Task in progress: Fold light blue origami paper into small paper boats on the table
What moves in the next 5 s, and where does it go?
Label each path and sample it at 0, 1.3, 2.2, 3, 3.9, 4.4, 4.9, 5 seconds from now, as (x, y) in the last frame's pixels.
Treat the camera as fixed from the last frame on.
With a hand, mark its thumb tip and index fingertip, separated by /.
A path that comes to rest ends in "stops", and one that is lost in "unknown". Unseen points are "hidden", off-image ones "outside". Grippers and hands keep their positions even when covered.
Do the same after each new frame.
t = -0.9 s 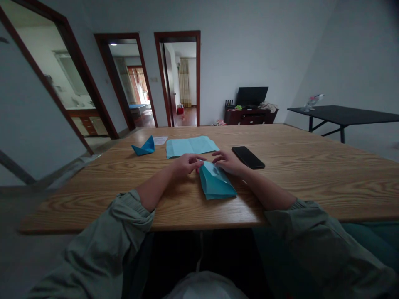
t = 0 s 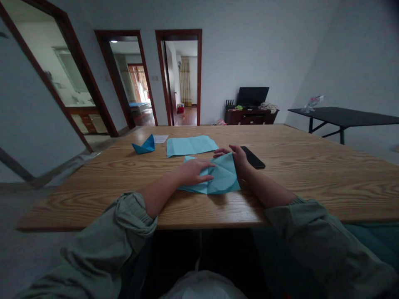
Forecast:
light blue folded origami paper: (215, 175) (192, 172) (201, 171) stops
left hand: (213, 179)/(217, 167) (185, 165)/(184, 157) (196, 172)/(200, 168) (194, 174)/(201, 170) (194, 173)/(200, 172) (196, 166)/(198, 163) (199, 171)/(199, 160) (198, 172)/(197, 160)
right hand: (229, 146)/(217, 151) (211, 177)/(201, 171) (212, 173)/(204, 168) (211, 175)/(203, 172) (197, 164)/(192, 161) (205, 168)/(201, 160) (207, 172)/(205, 160) (210, 173)/(207, 160)

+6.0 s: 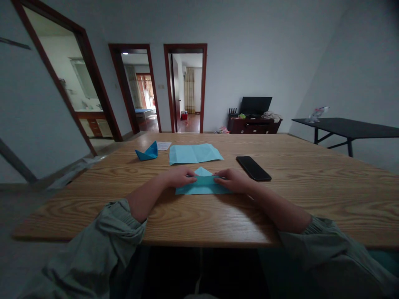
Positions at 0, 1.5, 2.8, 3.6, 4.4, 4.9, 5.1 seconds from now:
light blue folded origami paper: (203, 182) (201, 180) (207, 176) (207, 177) (208, 179) (208, 175) (209, 175)
left hand: (197, 181)/(196, 183) (196, 183)/(193, 166) (179, 177)/(189, 173) (187, 175)/(188, 175) (190, 175)/(191, 172) (197, 177)/(186, 176) (203, 181)/(191, 181)
right hand: (215, 179)/(213, 180) (215, 179)/(213, 170) (230, 178)/(222, 177) (228, 178)/(225, 178) (226, 177)/(224, 177) (224, 175)/(226, 176) (223, 176)/(228, 179)

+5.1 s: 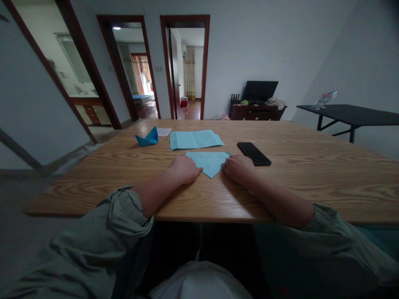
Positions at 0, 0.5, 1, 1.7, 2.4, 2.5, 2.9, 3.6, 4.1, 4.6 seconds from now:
light blue folded origami paper: (209, 163) (208, 160) (208, 162) (209, 164) (208, 169) (208, 169) (208, 170) (209, 173) (208, 164) (208, 159)
left hand: (203, 169)/(191, 168) (195, 160)/(189, 163) (188, 162)/(185, 150) (189, 161)/(189, 159) (191, 167)/(192, 166) unknown
right hand: (223, 164)/(228, 167) (218, 165)/(223, 162) (225, 163)/(230, 152) (226, 162)/(226, 159) (226, 167)/(224, 167) (226, 166)/(224, 167) (227, 168)/(224, 159) (227, 169)/(228, 166) (228, 164)/(224, 159) (229, 160)/(228, 160)

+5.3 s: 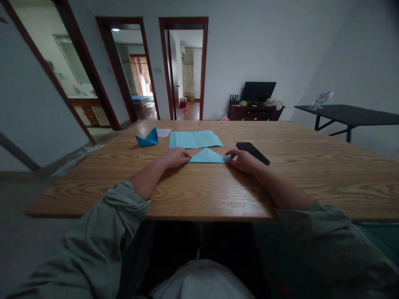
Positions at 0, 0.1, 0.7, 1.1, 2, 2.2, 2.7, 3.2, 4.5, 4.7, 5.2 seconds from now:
light blue folded origami paper: (207, 156) (207, 157) (208, 157) (208, 157) (206, 156) (207, 156) (207, 156) (210, 157) (214, 159) (214, 160) (214, 163)
left hand: (190, 160)/(191, 160) (190, 160)/(191, 160) (193, 163)/(191, 162) (193, 163)/(191, 162) (205, 171)/(201, 158) (206, 172)/(201, 158) (198, 162)/(201, 149) (198, 164)/(200, 147) (195, 165)/(197, 162) stops
right hand: (227, 162)/(226, 156) (227, 161)/(225, 158) (228, 161)/(227, 160) (228, 162)/(229, 163) (215, 171)/(215, 158) (214, 172)/(213, 158) (218, 161)/(218, 151) (221, 164)/(219, 147) (233, 154)/(231, 153) (232, 158)/(230, 158) (230, 159)/(230, 160)

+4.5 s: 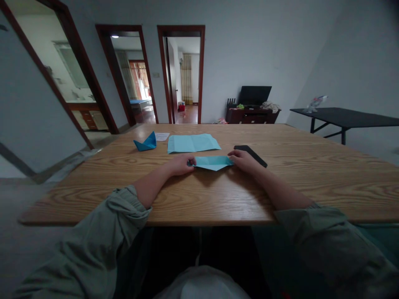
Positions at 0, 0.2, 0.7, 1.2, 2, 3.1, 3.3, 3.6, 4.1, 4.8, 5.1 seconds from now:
light blue folded origami paper: (213, 163) (212, 163) (212, 166) (210, 162) (208, 162) (207, 158) stops
left hand: (193, 168)/(195, 166) (193, 168)/(195, 166) (193, 170)/(195, 167) (193, 166)/(194, 164) (196, 166)/(195, 163) (188, 168)/(191, 165) (189, 167)/(192, 165) (191, 166)/(193, 165) (191, 163)/(190, 162) (188, 164)/(191, 163) (186, 163)/(191, 162)
right hand: (231, 157)/(228, 156) (230, 162)/(228, 162) (228, 162)/(228, 163) (227, 161)/(226, 161) (221, 164)/(223, 166) (222, 159)/(226, 167) (222, 159)/(226, 167) (222, 159)/(226, 167) (222, 161)/(223, 166) (227, 164)/(224, 160) (226, 165)/(227, 163)

